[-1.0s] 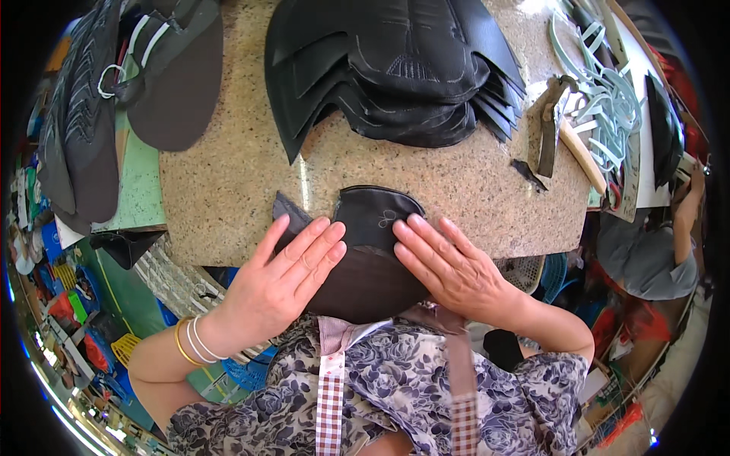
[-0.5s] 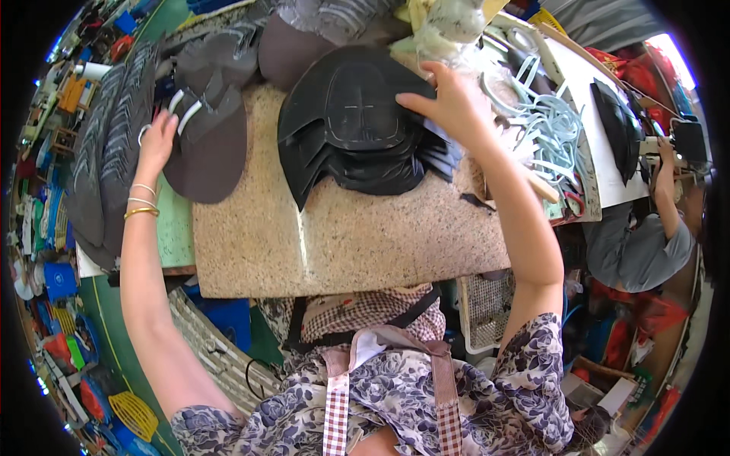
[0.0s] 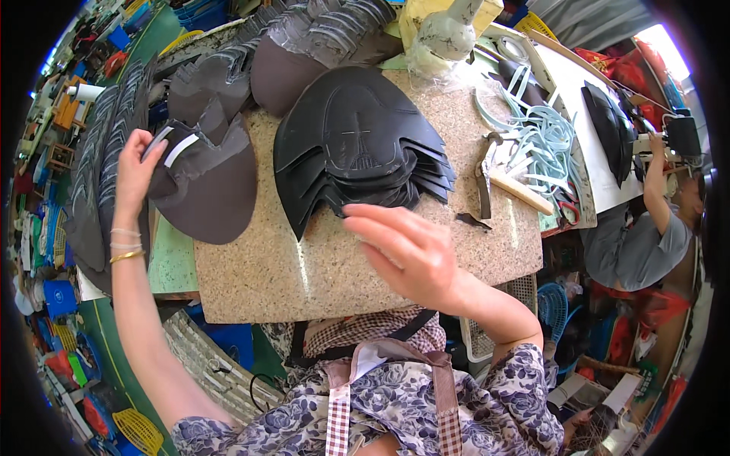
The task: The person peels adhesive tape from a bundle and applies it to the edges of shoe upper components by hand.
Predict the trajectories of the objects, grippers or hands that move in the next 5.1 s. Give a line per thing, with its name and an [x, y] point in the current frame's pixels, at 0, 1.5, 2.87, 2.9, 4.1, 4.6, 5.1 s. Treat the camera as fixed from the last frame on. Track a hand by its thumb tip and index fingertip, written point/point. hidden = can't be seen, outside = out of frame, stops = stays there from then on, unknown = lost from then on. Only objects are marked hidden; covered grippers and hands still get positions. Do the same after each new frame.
black shoe upper with brown lining: [208, 182] [316, 294] [349, 320] [352, 321] [353, 135] stops
black shoe upper with brown lining: hidden [198, 196] [198, 196] [198, 196] [200, 196] [319, 339] [357, 312]
left hand: [161, 144]/[154, 146] [291, 288]/[290, 256] [335, 185]/[353, 151] [344, 178]/[360, 145] [163, 171]/[155, 170] [294, 328]/[313, 310] [341, 273]/[350, 255]
right hand: [364, 241]/[353, 220] [330, 297]/[356, 283] [409, 317]/[382, 304] [411, 314]/[386, 303] [399, 179]/[400, 142] [337, 342]/[357, 306] [378, 292]/[400, 285]

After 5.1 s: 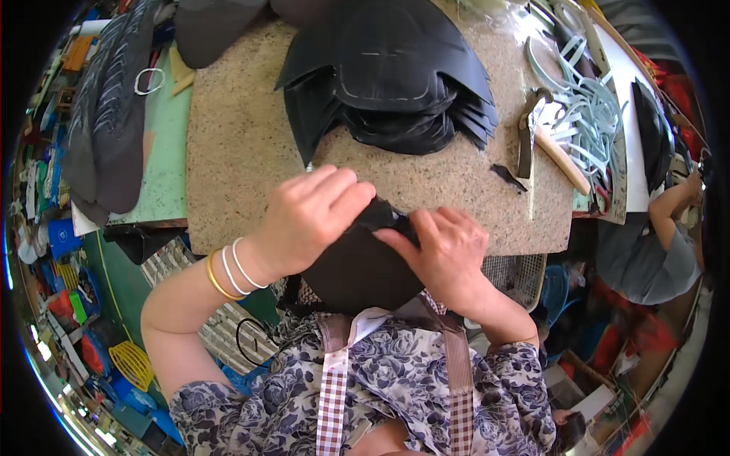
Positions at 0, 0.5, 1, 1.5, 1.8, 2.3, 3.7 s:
black shoe upper with brown lining: [359, 260] [363, 242] [365, 251] [419, 67] [393, 60] [408, 73] [389, 166]
stack of black shoe uppers: [386, 80] [386, 80] [386, 80] [386, 80] [386, 80] [415, 93] [397, 175]
left hand: [347, 212]/[360, 192] [330, 207]/[347, 183] [312, 295]/[342, 248] [353, 42]/[348, 16] [342, 34]/[324, 32] [363, 52]/[352, 56] [433, 221]/[444, 208]
right hand: [386, 240]/[412, 235] [408, 210]/[394, 182] [414, 281]/[405, 216] [472, 84]/[482, 51] [432, 47]/[455, 29] [429, 51]/[441, 40] [371, 123]/[367, 80]

